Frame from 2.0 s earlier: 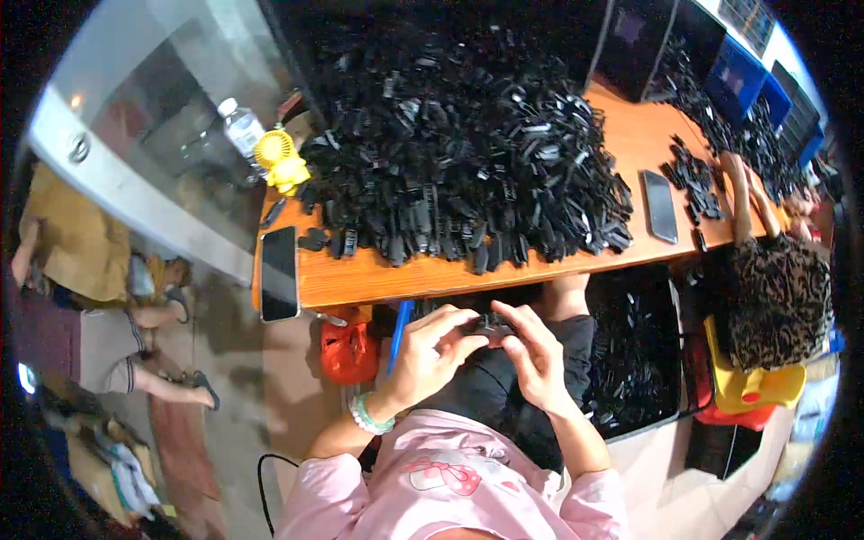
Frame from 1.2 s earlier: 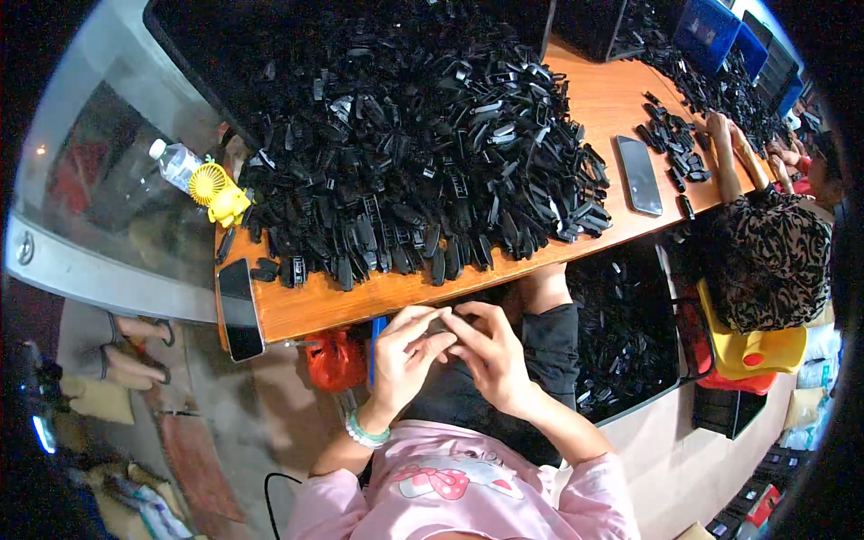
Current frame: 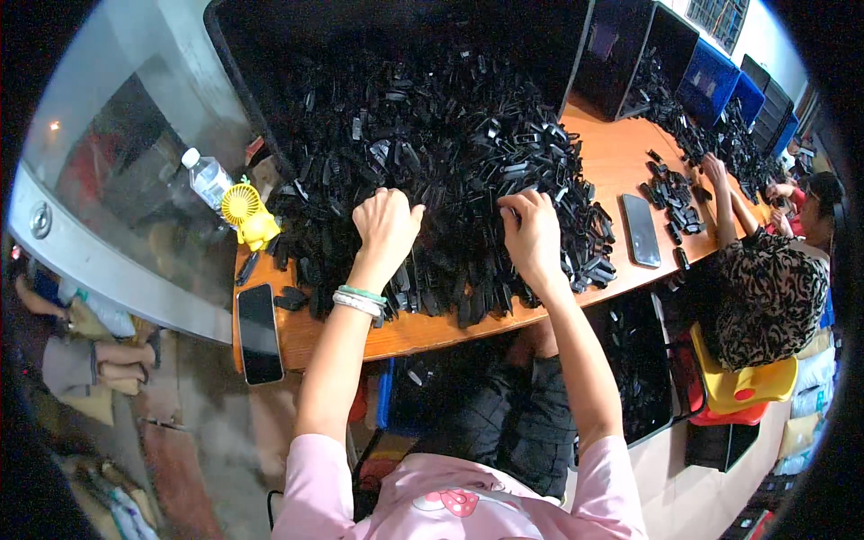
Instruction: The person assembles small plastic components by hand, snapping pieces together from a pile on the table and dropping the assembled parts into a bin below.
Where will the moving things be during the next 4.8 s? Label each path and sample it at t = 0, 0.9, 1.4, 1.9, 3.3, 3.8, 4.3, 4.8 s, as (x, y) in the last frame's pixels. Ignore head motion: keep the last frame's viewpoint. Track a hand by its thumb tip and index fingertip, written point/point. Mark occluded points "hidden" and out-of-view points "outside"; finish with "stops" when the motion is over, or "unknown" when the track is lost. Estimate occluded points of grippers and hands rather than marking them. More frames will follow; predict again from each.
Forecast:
black plastic shell piece: hidden (396, 206) (452, 337) (465, 350) hidden hidden hidden hidden
black plastic clip piece: hidden (520, 191) (510, 312) (485, 351) hidden hidden hidden hidden
black plastic shell piece: hidden hidden hidden hidden hidden (443, 252) (466, 334) (472, 345)
black plastic clip piece: hidden hidden hidden hidden hidden hidden (517, 307) (490, 350)
left hand: (422, 202)/(396, 206) (415, 210)/(405, 201) (457, 337)/(462, 316) (464, 361)/(456, 335) (435, 263)/(439, 247) (437, 259)/(441, 235) (469, 341)/(470, 327) (465, 358)/(460, 336)
right hand: (506, 203)/(504, 197) (516, 201)/(518, 185) (505, 324)/(503, 283) (486, 363)/(478, 326) (475, 350)/(470, 337) (477, 201)/(476, 187) (505, 308)/(497, 292) (492, 358)/(484, 320)

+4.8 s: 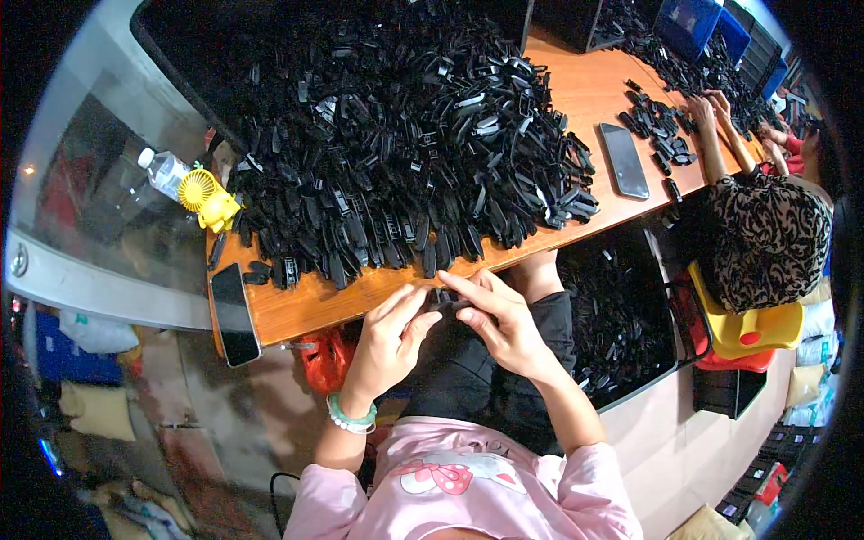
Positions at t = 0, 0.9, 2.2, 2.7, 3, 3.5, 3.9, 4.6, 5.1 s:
black plastic shell piece: hidden hidden (438, 165) (454, 247) (444, 245) (443, 253) (444, 269) (469, 290) (460, 299)
black plastic clip piece: hidden hidden hidden (482, 129) (472, 127) (476, 117) (460, 232) (485, 293) (475, 302)
left hand: (432, 313)/(425, 290) (432, 315)/(434, 292) (431, 180)/(434, 171) (451, 256)/(445, 231) (445, 252)/(439, 228) (441, 259)/(441, 239) (444, 276)/(445, 255) (455, 298)/(453, 276) (460, 305)/(454, 287)
right hand: (459, 310)/(445, 269) (449, 317)/(450, 287) (503, 152)/(493, 146) (477, 140)/(474, 108) (462, 132)/(454, 101) (477, 123)/(472, 81) (471, 231)/(461, 180) (487, 305)/(476, 271) (478, 319)/(469, 276)

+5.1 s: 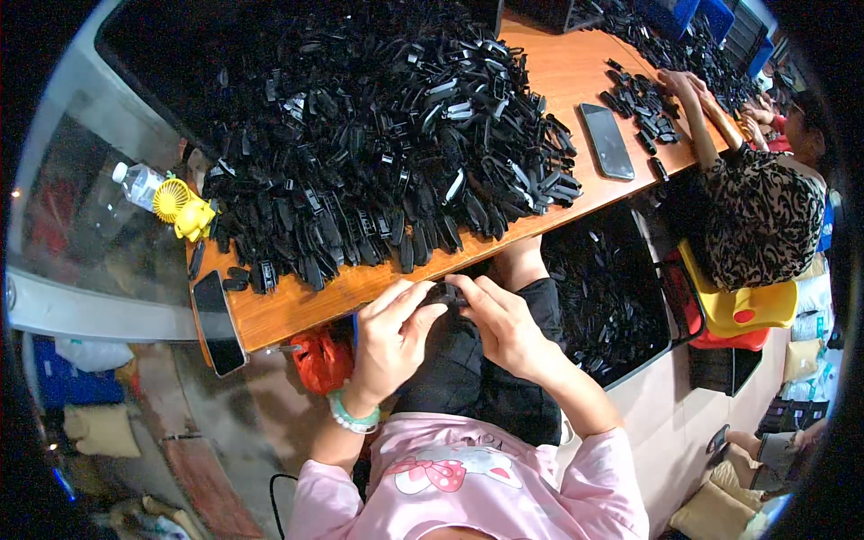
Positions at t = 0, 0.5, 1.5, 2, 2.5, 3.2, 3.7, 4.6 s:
black plastic clip piece: (456, 296) (450, 315) hidden hidden hidden hidden hidden hidden
black plastic shell piece: hidden hidden (420, 292) (415, 326) (411, 337) (416, 327) (416, 329) (423, 317)
black plastic clip piece: hidden hidden (441, 263) (449, 295) (444, 304) (440, 324) (439, 328) (433, 322)
left hand: (440, 301)/(433, 282) (430, 313)/(440, 294) (400, 290)/(407, 280) (402, 311)/(414, 298) (402, 316)/(422, 307) (419, 336)/(409, 315) (412, 337)/(404, 315) (412, 320)/(417, 299)
right hand: (461, 313)/(448, 269) (447, 318)/(453, 301) (433, 278)/(442, 258) (441, 313)/(447, 277) (443, 319)/(439, 283) (449, 336)/(435, 305) (448, 340)/(431, 301) (434, 328)/(432, 299)

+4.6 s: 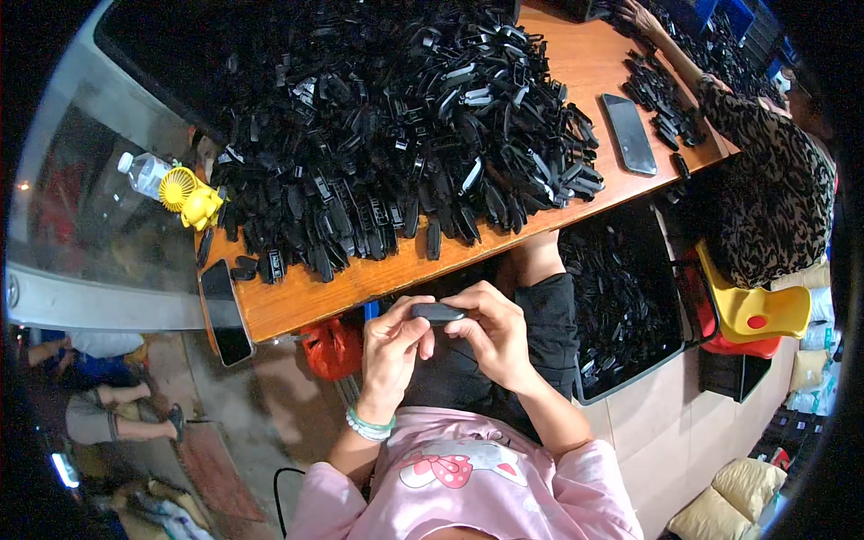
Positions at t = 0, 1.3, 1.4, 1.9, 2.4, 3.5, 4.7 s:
black plastic shell piece: (433, 239) (428, 273) (434, 278) (450, 293) (448, 295) hidden hidden
black plastic clip piece: hidden (497, 241) (480, 266) (473, 294) (465, 293) hidden hidden
left hand: (423, 315)/(429, 293) (417, 272)/(423, 264) (419, 278)/(429, 272) (445, 305)/(439, 279) (453, 304)/(443, 282) (332, 224)/(339, 201) (451, 312)/(450, 278)
right hand: (446, 323)/(444, 294) (485, 250)/(479, 220) (487, 268)/(474, 239) (478, 298)/(460, 274) (470, 312)/(458, 273) (476, 223)/(467, 210) (487, 292)/(480, 255)

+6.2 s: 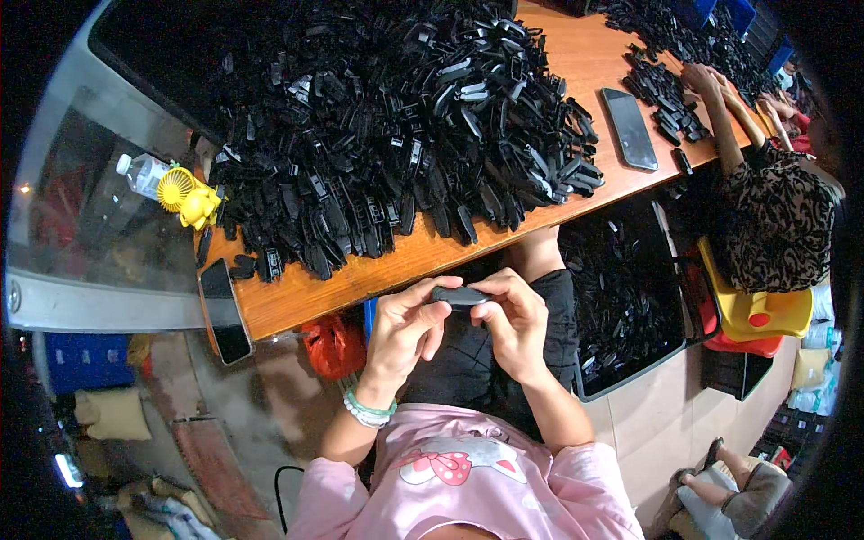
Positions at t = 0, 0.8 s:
left hand: (444, 298)/(456, 280) (461, 228)/(451, 234)
right hand: (468, 300)/(470, 283) (519, 161)/(526, 160)

